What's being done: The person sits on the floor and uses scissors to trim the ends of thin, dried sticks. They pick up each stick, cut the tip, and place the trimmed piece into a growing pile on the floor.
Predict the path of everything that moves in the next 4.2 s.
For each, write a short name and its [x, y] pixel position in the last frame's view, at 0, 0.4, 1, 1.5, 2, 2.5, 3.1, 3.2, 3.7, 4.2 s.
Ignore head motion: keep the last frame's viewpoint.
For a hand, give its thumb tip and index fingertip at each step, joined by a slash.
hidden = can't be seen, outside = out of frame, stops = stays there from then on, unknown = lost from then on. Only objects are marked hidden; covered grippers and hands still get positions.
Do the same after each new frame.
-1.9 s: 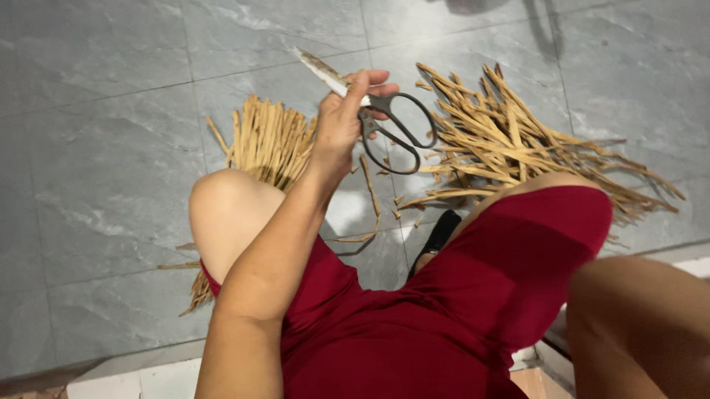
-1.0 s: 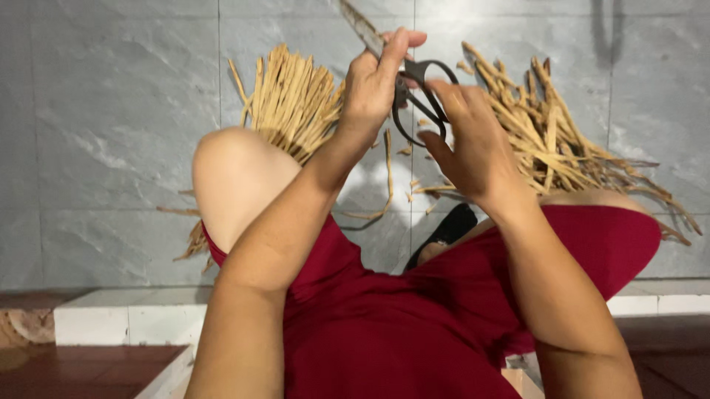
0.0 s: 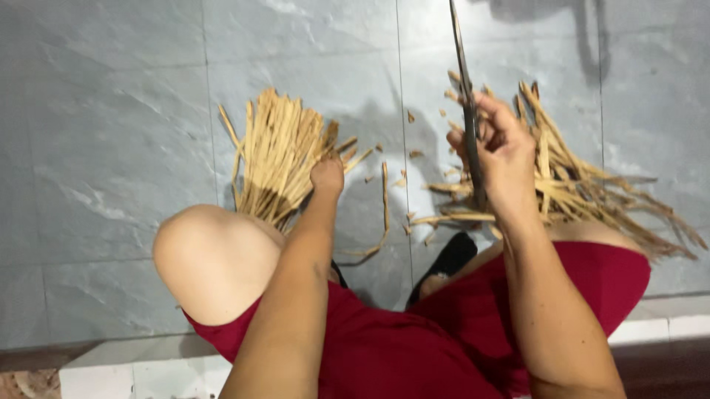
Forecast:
black-handled scissors: [468, 105] [471, 102] [462, 113] [444, 125] [448, 122] [442, 129] [437, 129] [436, 131] [422, 133] [403, 131]
dried stick with wide end: hidden hidden [389, 122] [409, 173] [412, 172] [418, 165] [420, 157] [418, 155] [406, 154] [389, 162]
left hand: [339, 155]/[333, 151] [358, 127]/[347, 130] [412, 86]/[408, 75] [425, 101]/[428, 75] [420, 104]/[427, 85] [406, 87]/[406, 67] [409, 101]/[408, 101] [407, 101]/[405, 102] [392, 102]/[391, 103] [371, 99]/[372, 100]
right hand: [452, 134]/[466, 98] [452, 132]/[464, 104] [442, 139]/[449, 111] [415, 158]/[427, 126] [416, 154]/[427, 124] [405, 158]/[436, 118] [397, 162]/[433, 118] [394, 162]/[432, 119] [382, 164]/[419, 127] [370, 157]/[395, 126]

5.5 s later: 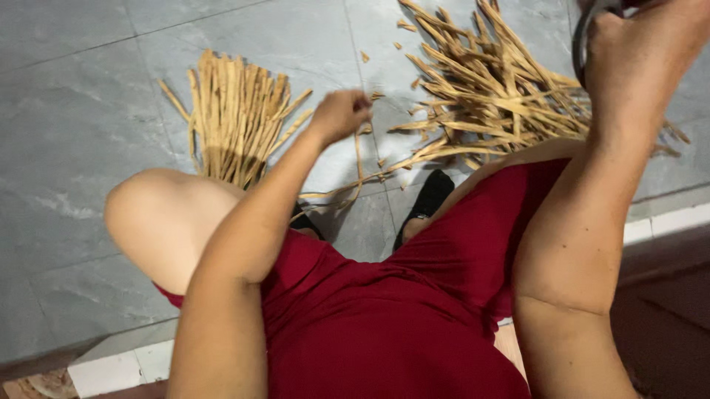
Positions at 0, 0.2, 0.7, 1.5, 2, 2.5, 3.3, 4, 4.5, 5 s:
black-handled scissors: [588, 28] [599, 47] [575, 39] [473, 33] [410, 41] [415, 43] [395, 54] [380, 79] [362, 75] [332, 74]
long curved dried stick: [346, 187] [351, 187] [361, 187] [403, 93] [375, 111] [352, 119] [354, 127] [344, 141] [327, 149] [303, 149]
left hand: [372, 113]/[370, 104] [380, 159]/[381, 149] [377, 168]/[372, 171] [403, 102]/[416, 101] [353, 61]/[347, 35] [345, 60]/[349, 45] [350, 55]/[344, 35] [339, 57]/[338, 49] [327, 53]/[333, 52] [293, 47]/[300, 52]
right hand: [617, 31]/[627, 15] [601, 43]/[618, 28] [548, 40]/[566, 19] [436, 33]/[455, 12] [379, 88]/[389, 63] [377, 85]/[392, 52] [359, 97]/[374, 63] [347, 124]/[368, 67] [329, 120]/[357, 77] [304, 110]/[319, 75]

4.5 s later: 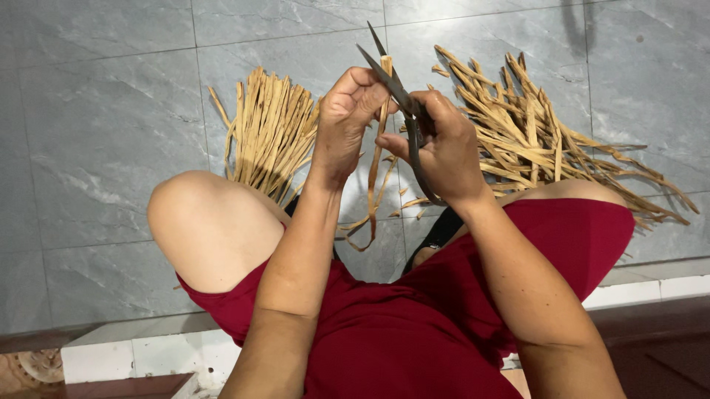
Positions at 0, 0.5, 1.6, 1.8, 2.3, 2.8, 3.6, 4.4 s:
black-handled scissors: [409, 109] [381, 104] hidden hidden [699, 157] [561, 77] [426, 102] [414, 109]
long curved dried stick: [374, 166] [352, 164] [598, 111] [621, 131] outside hidden hidden hidden
thin dried stick: [309, 183] [309, 183] [309, 183] [309, 183] [342, 145] [468, 92] hidden hidden
left hand: [383, 86]/[386, 86] [351, 77]/[356, 82] [328, 86]/[328, 83] [347, 119]/[343, 115] [340, 150]/[337, 144] [432, 105]/[439, 101] [405, 106]/[404, 92] [382, 93]/[380, 79]
right hand: [373, 143]/[403, 109] [352, 131]/[369, 104] [656, 139]/[645, 129] [665, 166]/[662, 155] [668, 128]/[687, 109] [540, 83]/[544, 63] [400, 120]/[417, 95] [385, 145]/[403, 97]

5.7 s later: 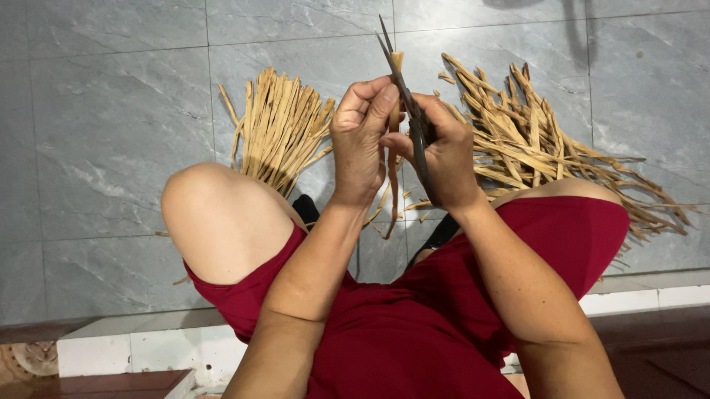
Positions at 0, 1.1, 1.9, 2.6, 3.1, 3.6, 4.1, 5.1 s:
black-handled scissors: [410, 106] [486, 71] [652, 178] [551, 82] [494, 87] [430, 106] [419, 111] [426, 111]
thin dried stick: [394, 150] [434, 121] hidden hidden hidden hidden hidden hidden
flat brownish dried stick: hidden hidden hidden [340, 157] [401, 125] [406, 107] [394, 144] [399, 151]
left hand: [388, 91]/[395, 85] [359, 78]/[358, 64] [354, 134]/[345, 123] [357, 129]/[352, 129] [429, 76]/[432, 68] [401, 86]/[409, 67] [384, 79]/[392, 68] [392, 86]/[394, 81]
right hand: [379, 139]/[402, 98] [504, 61]/[475, 62] [632, 136]/[637, 118] [526, 102]/[544, 77] [467, 107]/[479, 82] [401, 134]/[402, 117] [391, 143]/[398, 121] [395, 147]/[423, 97]

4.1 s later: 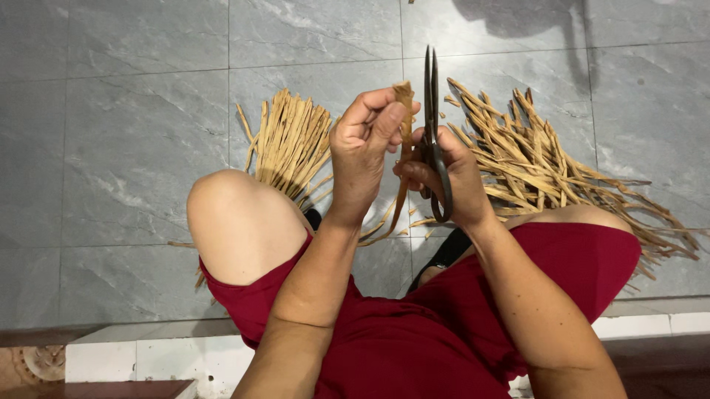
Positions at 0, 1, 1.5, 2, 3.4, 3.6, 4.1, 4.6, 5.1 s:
black-handled scissors: [430, 135] [437, 135] [433, 135] [415, 136] [658, 160] [634, 147] [531, 115] [481, 116] [425, 141]
flat brownish dried stick: [405, 166] [409, 172] [409, 174] [395, 177] [605, 149] hidden hidden hidden hidden
tapered dried stick: hidden hidden hidden hidden [367, 165] [364, 170] [447, 137] [450, 124] [401, 149]
left hand: [399, 106]/[406, 95] [405, 112]/[407, 108] [409, 114]/[412, 117] [388, 108]/[389, 111] [380, 171]/[375, 153] [374, 174]/[366, 160] [449, 139]/[449, 134] [426, 129]/[431, 102] [400, 130]/[397, 109]
right hand: [403, 165]/[410, 145] [406, 169]/[434, 123] [406, 167]/[423, 133] [394, 163]/[405, 143] [638, 172]/[669, 140] [610, 153]/[637, 122] [505, 122]/[520, 99] [448, 134]/[462, 110] [400, 170]/[406, 145]

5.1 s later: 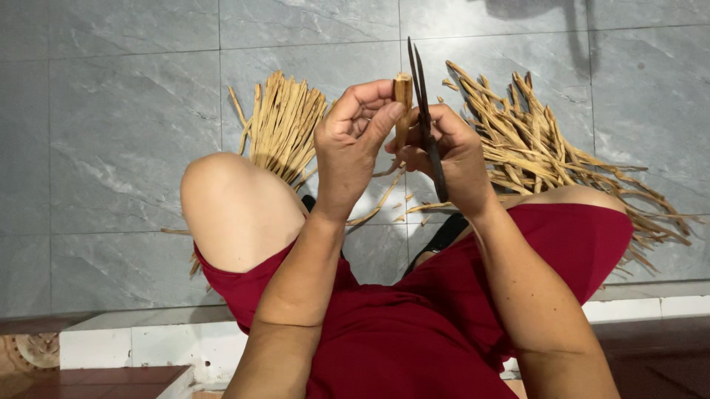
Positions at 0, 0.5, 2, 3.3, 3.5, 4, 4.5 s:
black-handled scissors: [426, 120] [422, 123] [407, 117] [389, 120] [425, 103] [665, 184] [638, 135]
tapered dried stick: [402, 127] [393, 139] [396, 150] [385, 147] [409, 100] hidden hidden
left hand: [401, 106]/[398, 84] [384, 101]/[387, 94] [377, 96]/[378, 95] [356, 89]/[356, 86] [357, 88]/[359, 83] [374, 102]/[370, 93] [367, 134]/[353, 120]
right hand: [400, 151]/[406, 124] [392, 154]/[412, 110] [374, 154]/[402, 107] [369, 130]/[373, 111] [414, 106]/[415, 97] [665, 144]/[662, 127] [618, 131]/[641, 105]

